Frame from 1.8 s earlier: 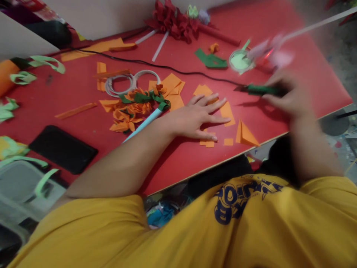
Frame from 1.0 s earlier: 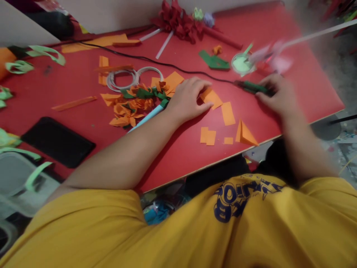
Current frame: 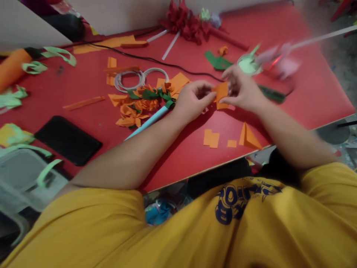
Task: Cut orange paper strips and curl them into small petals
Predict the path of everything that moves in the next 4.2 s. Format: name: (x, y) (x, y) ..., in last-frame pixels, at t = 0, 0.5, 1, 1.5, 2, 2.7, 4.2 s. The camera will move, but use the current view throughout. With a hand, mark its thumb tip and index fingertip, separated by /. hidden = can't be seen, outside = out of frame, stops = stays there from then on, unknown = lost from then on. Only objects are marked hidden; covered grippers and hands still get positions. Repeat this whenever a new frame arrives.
orange paper piece: (221, 91) (218, 88) (217, 84) (217, 84) (217, 85) (211, 88) (213, 97)
orange paper rectangle: (223, 105) (223, 105) (223, 105) (223, 105) (223, 105) (230, 108) (230, 112)
left hand: (218, 93)/(214, 93) (221, 90)/(212, 100) (218, 85)/(212, 96) (218, 89)/(209, 100) (220, 92)/(213, 99) (212, 88)/(205, 85) (218, 102)/(217, 87)
right hand: (214, 107)/(221, 81) (211, 105)/(218, 77) (211, 94)/(225, 85) (211, 97)/(224, 88) (214, 96)/(224, 88) (227, 100)/(228, 91) (216, 99)/(219, 96)

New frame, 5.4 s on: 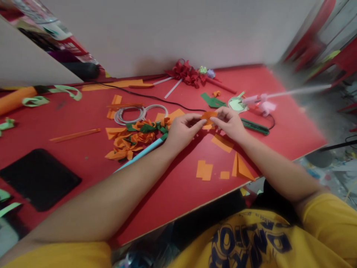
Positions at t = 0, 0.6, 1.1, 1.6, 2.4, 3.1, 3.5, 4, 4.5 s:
orange paper piece: (209, 116) (210, 125) (212, 125) (206, 114) (213, 121) stops
left hand: (208, 121)/(205, 121) (207, 128)/(208, 125) (212, 130)/(209, 126) (200, 116)/(199, 113) (213, 124)/(208, 120) (212, 124)/(207, 122) (211, 124)/(207, 120) (212, 125)/(206, 122) (211, 125)/(207, 124)
right hand: (207, 118)/(214, 117) (213, 128)/(212, 126) (212, 128)/(213, 125) (214, 128)/(210, 118) (209, 129)/(215, 118) (211, 125)/(216, 115) (211, 124)/(218, 121) stops

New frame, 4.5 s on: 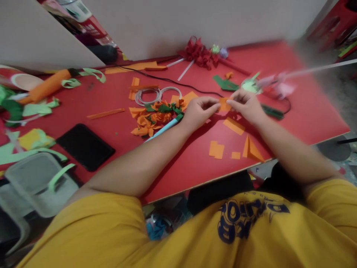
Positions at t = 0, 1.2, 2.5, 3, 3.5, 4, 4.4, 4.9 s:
orange paper piece: (224, 104) (224, 106) (220, 113) (219, 112) (220, 112) (220, 97) (219, 84) (228, 88)
left hand: (224, 107)/(218, 108) (220, 112)/(220, 103) (216, 110)/(216, 109) (215, 113)/(215, 109) (216, 111)/(216, 111) (212, 91)/(211, 92) (210, 84)/(214, 98) (210, 90)/(215, 104)
right hand: (222, 103)/(231, 103) (221, 104)/(229, 104) (218, 112)/(223, 109) (219, 116)/(220, 109) (224, 114)/(222, 110) (223, 99)/(226, 99) (218, 89)/(225, 92) (217, 91)/(226, 93)

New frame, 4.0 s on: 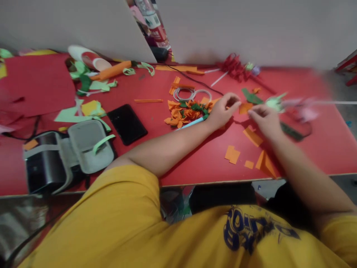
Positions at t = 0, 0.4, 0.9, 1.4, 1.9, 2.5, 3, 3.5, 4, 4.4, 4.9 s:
orange paper piece: (245, 109) (248, 97) (256, 102) (258, 104) (262, 107) (261, 98) (245, 103) (244, 104) (244, 106) (244, 105) (241, 106)
left hand: (239, 101)/(239, 103) (241, 96)/(240, 108) (241, 101)/(239, 113) (247, 111)/(239, 118) (248, 113)/(240, 119) (247, 114)/(242, 117) (250, 114)/(245, 99) (249, 113)/(245, 98) unknown
right hand: (248, 111)/(250, 111) (248, 101)/(252, 105) (245, 103)/(252, 106) (250, 109)/(255, 107) (248, 109)/(254, 107) (250, 102)/(257, 105) (240, 106)/(246, 109) (239, 107)/(246, 109) (246, 108)/(248, 110) (245, 109)/(250, 109) (242, 110)/(249, 108)

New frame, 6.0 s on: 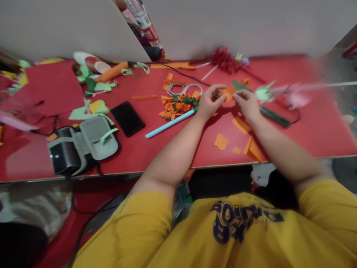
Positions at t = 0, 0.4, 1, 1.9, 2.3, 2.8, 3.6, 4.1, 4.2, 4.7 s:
green utility knife: (274, 117) (274, 117) (274, 117) (268, 111) (265, 109) (267, 113) (260, 113) (258, 113) (259, 113) (261, 112)
orange paper piece: (228, 93) (230, 91) (243, 111) (237, 113) (236, 115) (238, 114) stops
left hand: (226, 96)/(226, 88) (225, 95)/(223, 88) (241, 117)/(242, 99) (233, 114)/(236, 108) (232, 117)/(233, 116) (232, 129)/(239, 119) stops
right hand: (230, 94)/(234, 97) (231, 91)/(235, 94) (240, 112)/(248, 112) unknown

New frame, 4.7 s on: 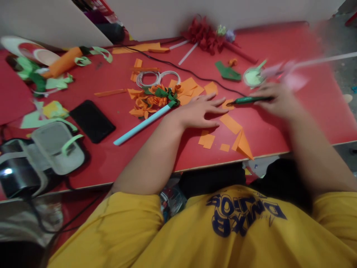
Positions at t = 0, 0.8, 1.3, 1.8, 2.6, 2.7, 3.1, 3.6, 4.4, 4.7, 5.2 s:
green utility knife: (252, 100) (266, 93) stops
orange paper piece: (228, 104) (229, 102) (228, 103) (219, 80) (215, 88) stops
left hand: (218, 125)/(228, 111) (222, 123)/(229, 112) (223, 106)/(222, 104) (219, 93)/(217, 85) (211, 83)/(214, 91) (212, 83)/(215, 92) (214, 84)/(212, 94) (214, 82)/(215, 93) (217, 87)/(214, 91) stops
right hand: (253, 103)/(247, 97) (242, 109)/(235, 104) (235, 111)/(231, 108) (218, 88)/(226, 83) (210, 92)/(222, 92) (210, 92)/(222, 92) (210, 94)/(221, 92) (211, 92)/(221, 92) (209, 92)/(219, 92) (209, 93)/(218, 93) (212, 93)/(218, 94)

